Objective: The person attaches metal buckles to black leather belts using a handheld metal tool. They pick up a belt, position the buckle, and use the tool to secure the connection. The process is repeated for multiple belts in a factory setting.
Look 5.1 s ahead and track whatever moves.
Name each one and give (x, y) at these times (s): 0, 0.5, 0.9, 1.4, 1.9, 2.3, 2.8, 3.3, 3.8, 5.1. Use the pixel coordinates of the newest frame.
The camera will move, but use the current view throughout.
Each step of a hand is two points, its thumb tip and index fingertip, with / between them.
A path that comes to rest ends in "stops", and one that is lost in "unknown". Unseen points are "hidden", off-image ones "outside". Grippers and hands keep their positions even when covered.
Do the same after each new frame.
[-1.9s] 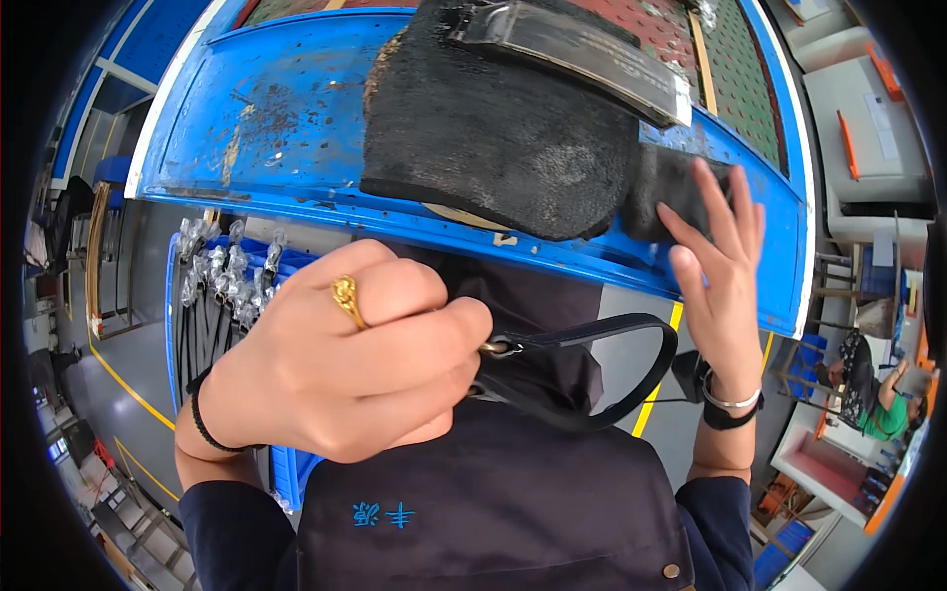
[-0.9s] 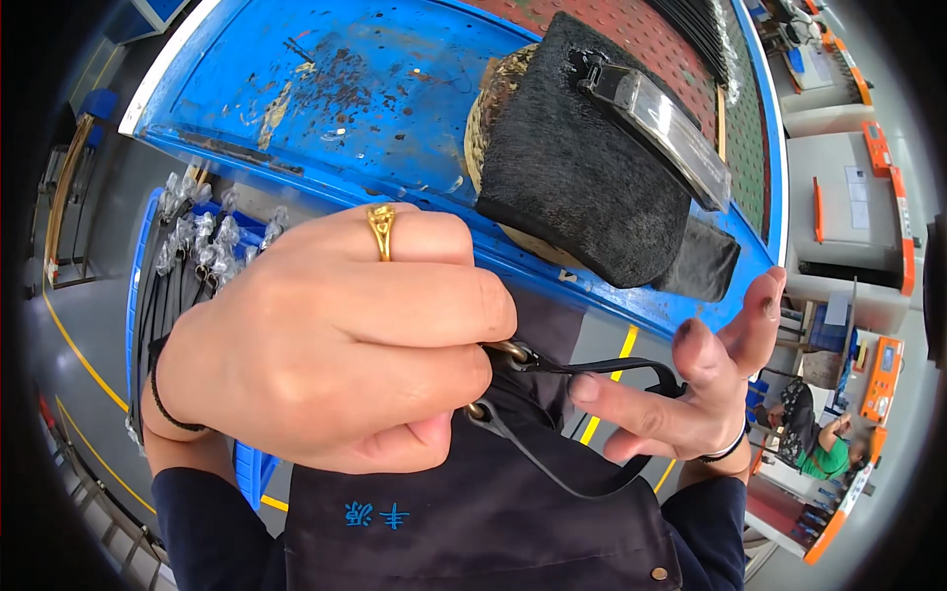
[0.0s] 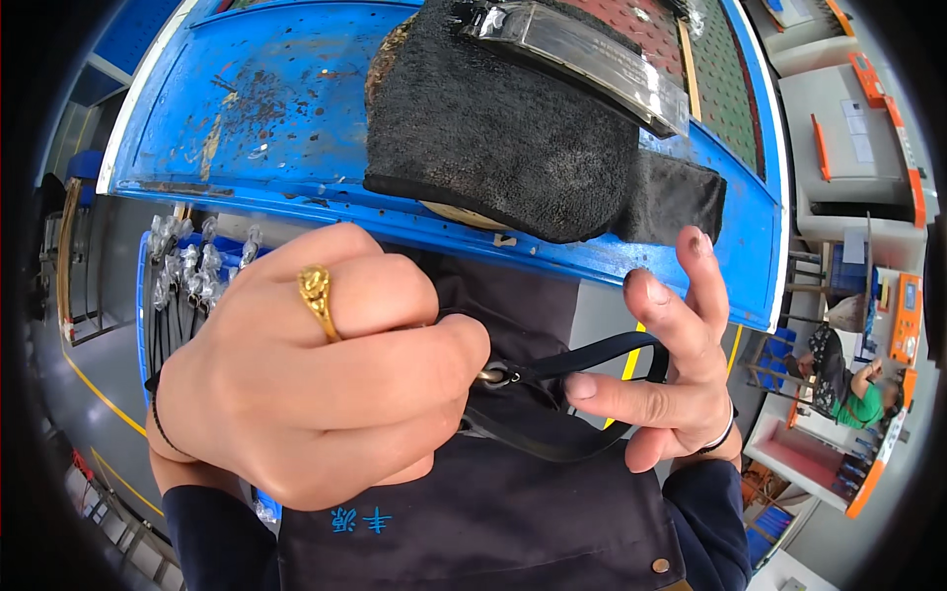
black leather strap with metal clasps: (651, 346) (653, 346) (665, 365) (659, 365) (649, 349) (689, 371) hidden hidden (818, 33) (763, 88)
clear edge-paint roller applicator: (589, 62) (589, 62) (589, 62) (589, 62) (589, 62) (589, 62) (589, 62) (657, 105) (827, 284) (772, 337)
left hand: (426, 418)/(423, 386) (436, 423)/(427, 390) (432, 437)/(394, 401) (403, 406)/(403, 385) (404, 409)/(414, 389) (408, 442)/(369, 406) (185, 270)/(214, 214) (142, 231)/(133, 206) (409, 254)/(437, 201) (496, 306)/(557, 270)
right hand: (618, 491)/(566, 390) (649, 459)/(579, 354) (653, 237)/(653, 199) (683, 373)/(629, 298) (609, 468)/(562, 353) (659, 239)/(660, 204) (698, 144)/(718, 94) (720, 159)/(722, 124) (867, 359)/(871, 268) (833, 418)/(863, 289)

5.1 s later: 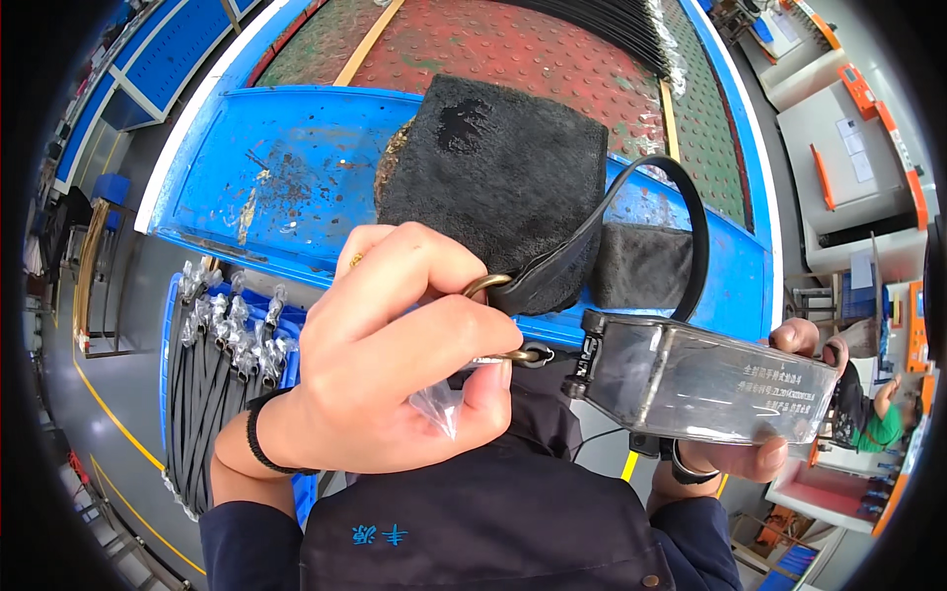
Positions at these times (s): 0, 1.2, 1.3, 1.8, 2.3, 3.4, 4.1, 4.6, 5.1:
black leather strap with metal clasps: (673, 168) (333, 60) (358, 63) (645, 131) (729, 147) (682, 119) (726, 127) (746, 155) (736, 172)
clear edge-paint roller applicator: (701, 381) (618, 146) (581, 146) (574, 152) stops
left hand: (462, 362)/(498, 337) (203, 249)/(219, 237) (214, 269)/(224, 257) (422, 331)/(401, 308) (489, 378)/(508, 362) (492, 378)/(470, 340) (506, 399)/(491, 360) (512, 382)/(517, 368) (518, 404)/(523, 389)
right hand: (784, 449)/(829, 321) (706, 190)/(699, 142) (648, 169)/(659, 131) (630, 316)/(630, 303) (540, 440)/(542, 384) (682, 347)/(674, 321) (699, 452)/(685, 394) (714, 454)/(687, 385) (628, 492)/(600, 395)

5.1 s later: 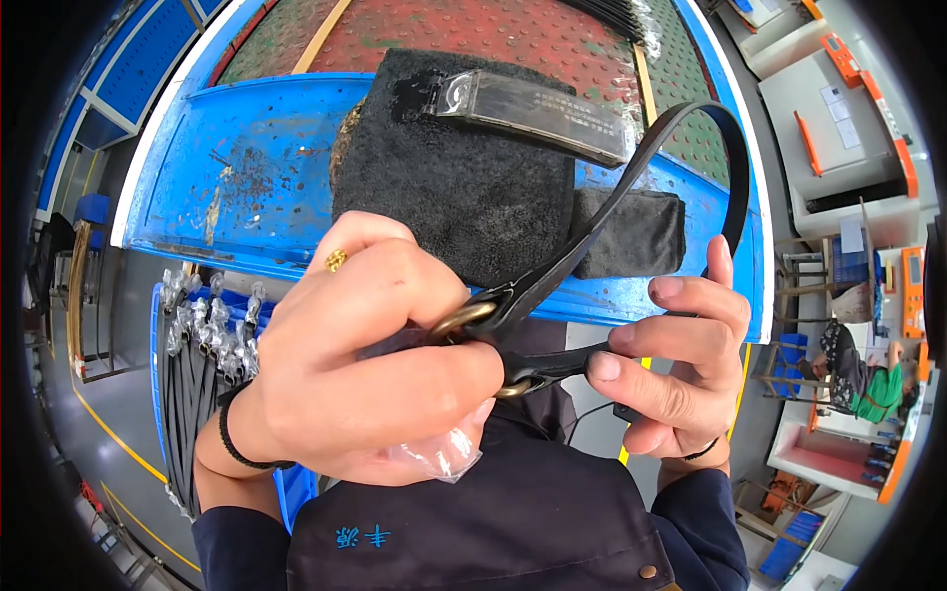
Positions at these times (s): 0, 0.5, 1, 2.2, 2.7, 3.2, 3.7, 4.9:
black leather strap with metal clasps: (718, 114) (721, 119) (749, 93) (629, 301) (595, 305) hidden hidden (679, 198)
clear edge-paint roller applicator: (536, 114) (536, 114) (536, 114) (536, 114) (536, 114) (536, 114) (536, 114) (716, 355)
left hand: (483, 390)/(484, 373) (473, 388)/(479, 382) (484, 410)/(462, 381) (437, 285)/(520, 304) (447, 364)/(465, 337) (196, 226)/(225, 258) (193, 210)/(219, 250) (442, 380)/(465, 364)
right hand: (617, 483)/(580, 375) (701, 392)/(675, 298) (656, 266)/(662, 243) (639, 320)/(633, 289) (624, 350)/(614, 307) (672, 215)/(680, 183) (661, 175)/(666, 141) (811, 395)/(815, 261)

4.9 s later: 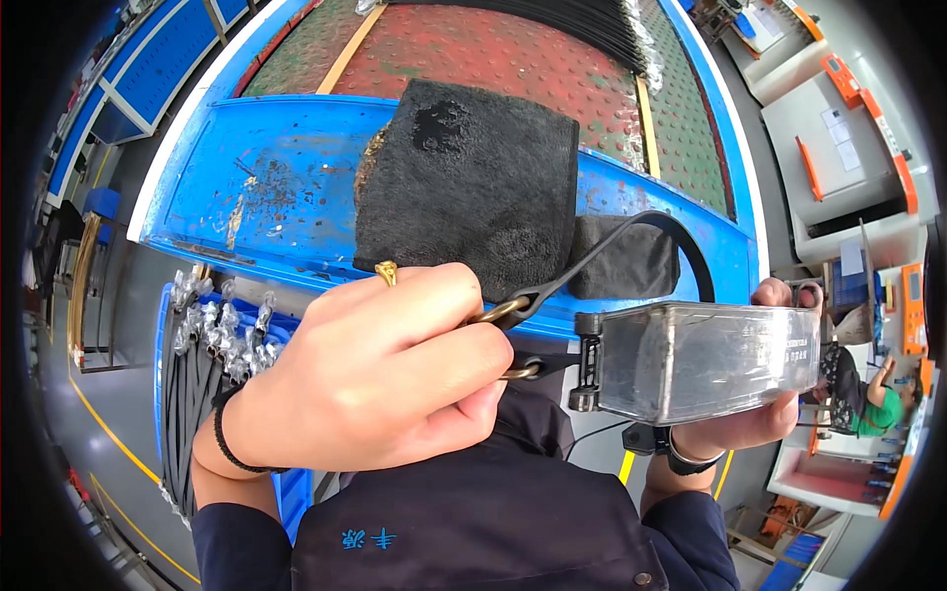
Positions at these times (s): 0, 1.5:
black leather strap with metal clasps: (663, 222) (689, 208)
left hand: (453, 380)/(475, 364) (481, 383)/(493, 370)

